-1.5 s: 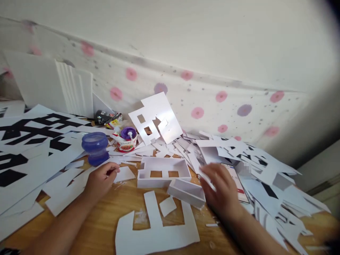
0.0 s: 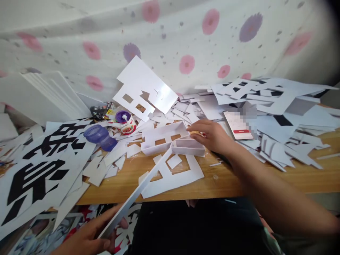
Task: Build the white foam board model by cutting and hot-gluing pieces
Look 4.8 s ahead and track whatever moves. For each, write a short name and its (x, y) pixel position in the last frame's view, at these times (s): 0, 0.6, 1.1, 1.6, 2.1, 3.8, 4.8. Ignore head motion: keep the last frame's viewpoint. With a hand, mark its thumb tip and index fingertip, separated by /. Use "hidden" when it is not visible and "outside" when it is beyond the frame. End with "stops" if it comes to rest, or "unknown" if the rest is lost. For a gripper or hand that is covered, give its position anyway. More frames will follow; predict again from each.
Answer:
long white foam board strip: (139, 191) (146, 192) (147, 189) (149, 188) (144, 191) (148, 176) (149, 171)
black utility knife: (238, 164) (238, 164) (238, 164) (238, 164) (238, 164) (223, 159) (256, 175)
left hand: (111, 241)/(127, 213) (121, 239)/(134, 211) (122, 231)/(134, 208) unknown
right hand: (192, 134)/(188, 132) (186, 143)/(181, 144) (182, 147)/(178, 147) (183, 148)/(179, 149) (182, 151)/(174, 149) (230, 166)/(221, 154) (246, 181)/(239, 162)

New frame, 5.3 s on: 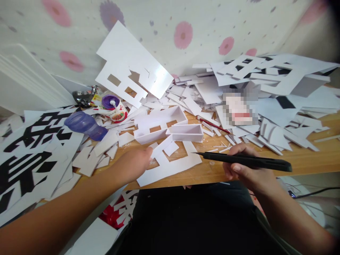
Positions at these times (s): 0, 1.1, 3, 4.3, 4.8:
long white foam board strip: (143, 159) (142, 158) (115, 175) (122, 202) (109, 186)
small white foam board rectangle: hidden hidden hidden (198, 184) (190, 175)
black utility knife: (245, 161) (199, 145) (214, 130) (219, 146) (219, 146)
left hand: (150, 159)/(150, 159) (149, 158)/(147, 161) (142, 157)/(146, 156) (175, 207)/(154, 187) (157, 182)/(142, 179)
right hand: (230, 165)/(230, 156) (188, 148)/(190, 144) (210, 135)/(204, 119) (194, 175)/(191, 179) (202, 147)/(199, 158)

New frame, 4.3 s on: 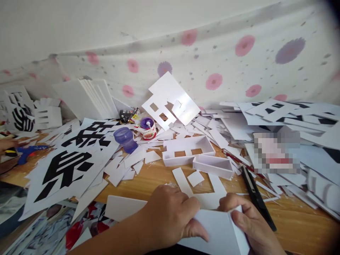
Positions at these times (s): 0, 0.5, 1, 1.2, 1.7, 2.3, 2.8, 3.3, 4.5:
long white foam board strip: (173, 221) (154, 210) (137, 168) (128, 168) stops
small white foam board rectangle: (241, 230) (232, 215) (244, 209) (237, 214) (212, 195) (192, 180) (186, 178) (186, 178) (184, 176)
blue hot glue gun: hidden hidden outside outside outside outside (226, 185) (219, 188) (227, 200)
left hand: (218, 250)/(188, 217) (196, 212)/(178, 204) (171, 158)/(167, 147) (240, 213)/(225, 212) unknown
right hand: (236, 217)/(228, 221) (247, 187)/(239, 198) (240, 189)/(242, 195) (229, 205)/(226, 191) outside outside (221, 201)/(216, 199) (216, 202)/(215, 201) (221, 213)/(224, 211)

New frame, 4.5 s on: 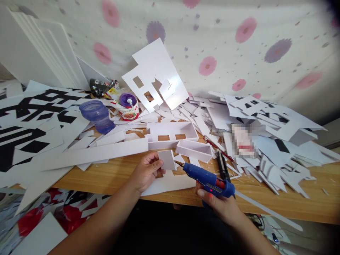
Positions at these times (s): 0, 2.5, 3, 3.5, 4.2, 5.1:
small white foam board rectangle: (167, 160) (175, 150) stops
left hand: (164, 161)/(163, 162) (173, 152)/(173, 153) (174, 152)/(176, 153) (174, 152)/(176, 152) (175, 152)/(175, 155) (175, 153)/(174, 158)
right hand: (198, 191)/(200, 189) (275, 176)/(283, 172) (244, 176)/(245, 170) (244, 175)/(245, 170) (243, 175)/(243, 170) (242, 175)/(242, 171)

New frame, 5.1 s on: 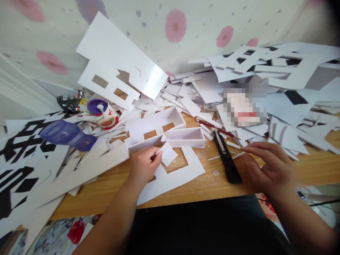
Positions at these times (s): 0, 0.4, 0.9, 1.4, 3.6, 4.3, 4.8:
blue hot glue gun: hidden hidden hidden hidden (315, 117) (196, 146) (197, 145)
left hand: (159, 152)/(161, 157) (158, 152)/(159, 156) (158, 151)/(154, 166) (158, 151)/(156, 162) (154, 158)/(159, 152) (152, 159)/(158, 155) (151, 159)/(159, 155)
right hand: (244, 154)/(242, 150) (242, 154)/(240, 149) (241, 153)/(239, 149) (241, 153)/(239, 150) (289, 133)/(286, 131) (190, 157)/(198, 158) (191, 154)/(200, 159)

